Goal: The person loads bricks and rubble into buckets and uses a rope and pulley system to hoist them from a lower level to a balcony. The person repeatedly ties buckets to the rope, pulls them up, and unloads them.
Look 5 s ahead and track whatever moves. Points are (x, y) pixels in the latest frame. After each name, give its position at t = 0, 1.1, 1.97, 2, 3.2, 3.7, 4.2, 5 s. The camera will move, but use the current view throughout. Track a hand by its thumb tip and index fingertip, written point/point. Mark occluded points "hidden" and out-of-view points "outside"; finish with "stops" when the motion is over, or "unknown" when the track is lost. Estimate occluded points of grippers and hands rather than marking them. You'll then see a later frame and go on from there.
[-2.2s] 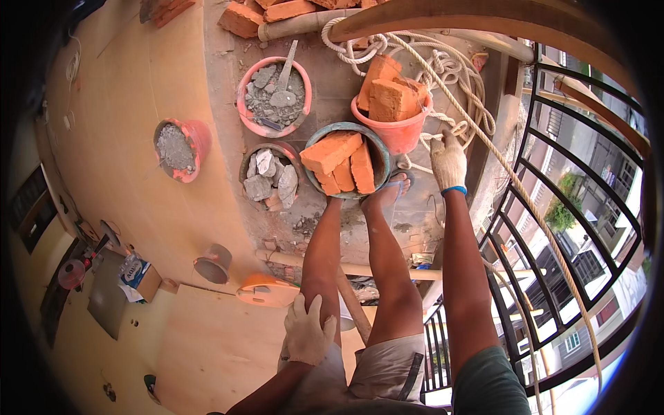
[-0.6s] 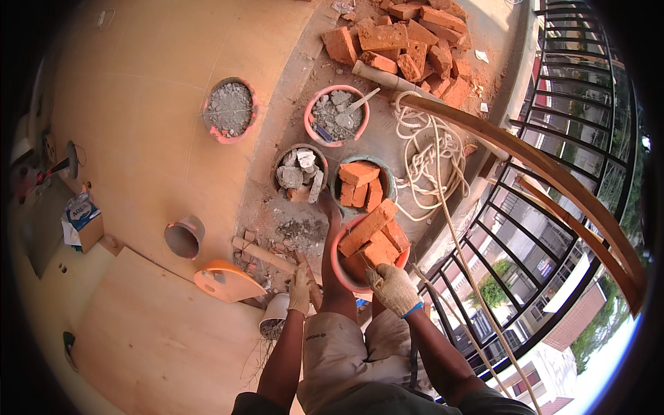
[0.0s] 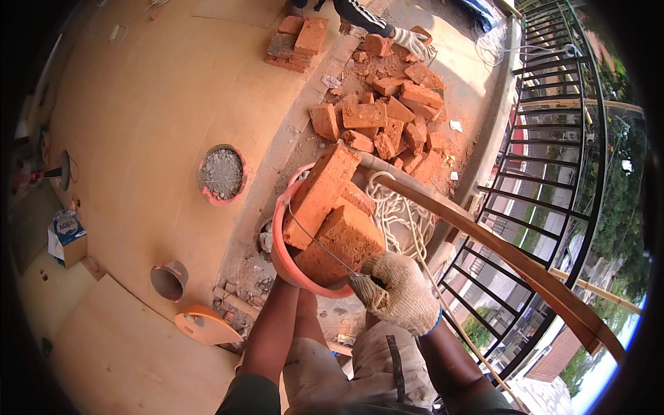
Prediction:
pink plastic bucket: (327, 230) (356, 192) (215, 281) (212, 283) (254, 280) stops
green plastic bucket: (334, 254) (334, 254) (334, 254) (334, 254) (362, 238) (386, 141) (380, 147) (379, 115)
left hand: (295, 218)/(311, 208) (308, 233)/(319, 231) (214, 278)/(209, 275) (209, 282)/(201, 279) (318, 238)/(333, 226) (343, 142)/(353, 133) (341, 155)/(350, 150) (354, 99)/(342, 107)
right hand: (353, 279)/(366, 282) (368, 177)/(364, 180) (376, 256)/(380, 256) (375, 254)/(379, 255) (416, 252)/(420, 255) (425, 113)/(427, 119) (414, 106)/(416, 109) (413, 99)/(412, 105)

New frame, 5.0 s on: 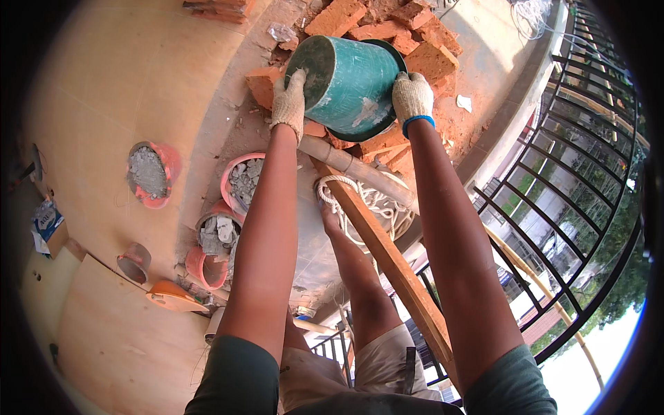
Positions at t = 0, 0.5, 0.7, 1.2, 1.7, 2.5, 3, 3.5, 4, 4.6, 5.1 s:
pink plastic bucket: (207, 267) (207, 267) (207, 267) (207, 267) (207, 267) (207, 267) (207, 267) (193, 295) (160, 230) stops
green plastic bucket: (348, 87) (333, 129) (352, 119) (332, 96) (311, 95) (469, 84) (235, 294) (162, 205) (168, 215) stops
cement-coated empty bucket: (134, 264) (134, 264) (134, 264) (134, 264) (134, 264) (134, 264) (134, 264) (134, 264) (134, 264) (134, 264) (124, 276)
left hand: (298, 70)/(289, 76) (271, 151)/(287, 141) (288, 144)/(292, 137) (299, 153)/(261, 143) (318, 99)/(288, 77) (272, 299)/(272, 293) (225, 281)/(210, 284) (198, 311)/(200, 307) (175, 259)/(182, 255) (145, 263)/(164, 258) (138, 298)/(140, 288)
right hand: (402, 73)/(401, 79) (395, 107)/(394, 125) (427, 88)/(420, 102) (374, 92)/(380, 108) (379, 92)/(380, 97) (498, 75)/(494, 78) (205, 305)/(214, 294) (176, 239)/(172, 235) (205, 270)/(208, 263) (188, 218)/(201, 216) (216, 252)/(226, 248)

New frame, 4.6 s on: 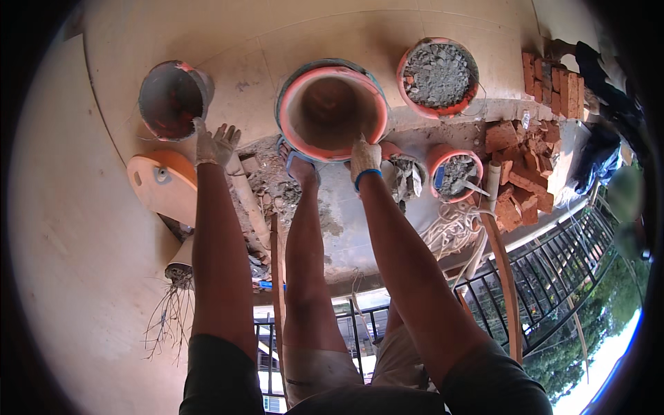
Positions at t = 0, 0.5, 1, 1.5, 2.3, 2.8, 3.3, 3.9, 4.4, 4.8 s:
cement-coated empty bucket: (174, 100) (189, 111) (336, 120) stops
bucket of large rubble chunks: (400, 174) (389, 181) (383, 179) (383, 179) (383, 188) (393, 233) (432, 297) (401, 246) (397, 242) (399, 241)
hoisting rope with metal hooks: (452, 230) (452, 230) (452, 230) (452, 230) (452, 230) (452, 230) (452, 230) (323, 303) (334, 328) (346, 333)
left hand: (195, 118)/(210, 132) (160, 171)/(166, 153) (249, 182)/(244, 175) (383, 207)/(375, 205) (377, 199)/(373, 212) (384, 239)/(378, 257) (446, 304)/(447, 318) (410, 245)/(409, 250) (390, 252)/(385, 244) (381, 181)/(365, 174)
right hand: (356, 130)/(355, 139) (414, 204)/(405, 203) (431, 245)/(423, 244) (416, 224)/(410, 224) (416, 258)/(411, 254) (433, 335)/(425, 332) (435, 350)/(437, 334) (361, 320)/(357, 316) (385, 339)/(385, 337) (400, 350)/(401, 347)

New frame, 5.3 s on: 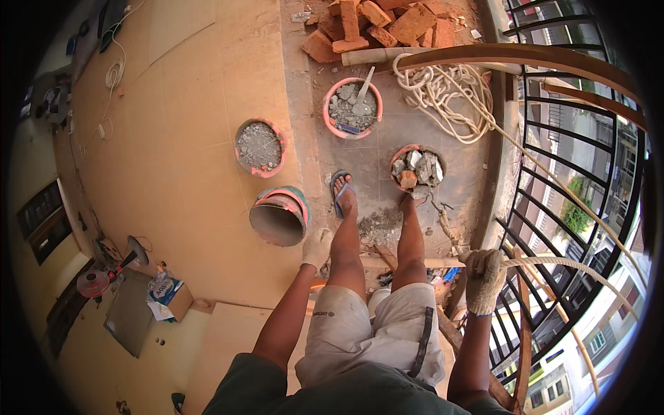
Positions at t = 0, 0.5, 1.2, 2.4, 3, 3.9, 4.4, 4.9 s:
pink plastic bucket: (284, 201) (284, 201) (305, 193) (375, 196) (493, 164) (500, 190) (515, 197) (516, 196)
green plastic bucket: (289, 195) (289, 195) (305, 185) (381, 187) (490, 143) (494, 189) (511, 195) (513, 195)
cement-coated empty bucket: (278, 220) (278, 220) (302, 211) (357, 213) (483, 182) (503, 190) (517, 196) (518, 196)
hoisting rope with metal hooks: (486, 266) (452, 288) (454, 295) (474, 296) (394, 273) (396, 298) (391, 297) (388, 299)
left hand: (331, 234)/(328, 233) (277, 215)/(268, 191) (279, 207)/(271, 208) (344, 223)/(333, 218) (451, 141)/(438, 127) (492, 151)/(487, 141) (498, 153)/(493, 140) (494, 150)/(489, 135)
right hand: (497, 253)/(486, 269) (432, 277)/(428, 285) (439, 263)/(431, 285) (469, 276)/(462, 278) (429, 288)/(424, 285) (464, 290)/(461, 286) (457, 292)/(459, 286) (458, 293)/(462, 284)

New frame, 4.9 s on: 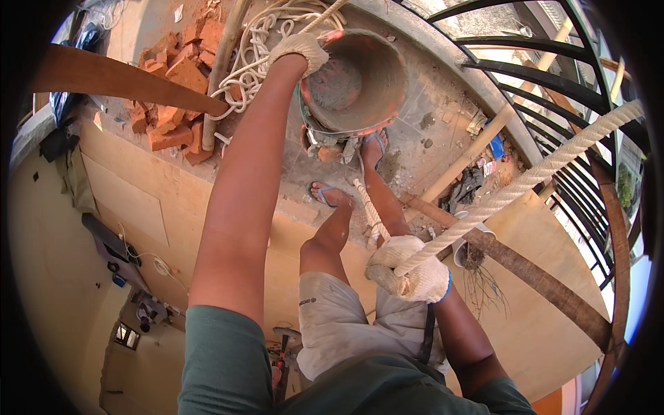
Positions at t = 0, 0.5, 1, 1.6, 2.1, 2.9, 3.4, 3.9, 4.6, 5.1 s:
pink plastic bucket: (351, 87) (356, 94) (354, 70) (403, 67) hidden hidden hidden hidden hidden hidden
green plastic bucket: (342, 95) (348, 101) (349, 52) (400, 45) hidden hidden hidden hidden hidden hidden
cement-coated empty bucket: (353, 82) (359, 89) (356, 80) (405, 81) hidden hidden hidden hidden hidden hidden
bucket of large rubble chunks: (330, 145) (330, 145) (330, 145) (330, 145) (398, 207) hidden hidden hidden hidden (543, 5)
hoisting rope with metal hooks: (405, 268) (404, 268) (402, 276) (378, 234) outside hidden hidden hidden hidden hidden
left hand: (321, 56)/(309, 49) (331, 65)/(319, 59) (336, 72)/(323, 51) (265, 192)/(260, 184) unknown
right hand: (377, 277)/(371, 265) (376, 278)/(370, 266) (375, 291)/(367, 271) (337, 249)/(332, 252) unknown

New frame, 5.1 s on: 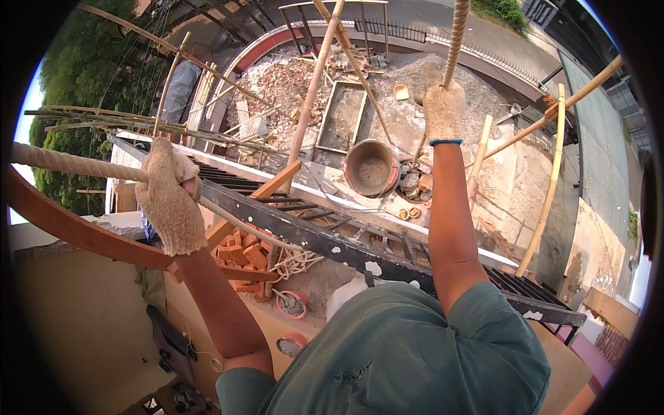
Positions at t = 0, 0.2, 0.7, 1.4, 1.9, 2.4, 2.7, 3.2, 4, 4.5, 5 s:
pink plastic bucket: (371, 171) (371, 183) (381, 191) (407, 197) (411, 191) (406, 178) (402, 173) (396, 170) (395, 189) stops
green plastic bucket: (373, 176) (371, 186) (383, 192) hidden hidden hidden hidden hidden hidden hidden hidden
cement-coated empty bucket: (370, 167) (370, 181) (381, 190) (408, 196) (412, 190) (407, 176) (403, 171) (397, 168) (396, 188) stops
bucket of large rubble chunks: (417, 183) (411, 182) (407, 183) (411, 182) (405, 179) (396, 175) (395, 176) (399, 178) (403, 195) stops
hoisting rope with metal hooks: (446, 88) (438, 125) (426, 142) (369, 178) (358, 203) (350, 210) (346, 215) (348, 225) (392, 184) (420, 202) (435, 222)
left hand: (160, 144)/(173, 169) (206, 208)/(219, 219) (206, 254)/(219, 259) (203, 233)/(216, 240) (197, 231)/(206, 237) (212, 229)/(225, 243) (223, 233)/(234, 247) (223, 231)/(232, 244) (154, 209)/(183, 236) (148, 208)/(176, 233) (165, 228)/(183, 246)
right hand: (423, 71)/(424, 89) (425, 116)/(419, 124) (413, 135)/(411, 143) (362, 178)/(362, 176) (351, 202)/(351, 201) (340, 211)/(341, 213) (337, 217)/(340, 218) (338, 226)/(341, 225) (376, 200)/(376, 201) (396, 215)/(398, 216) (410, 231)/(415, 234)

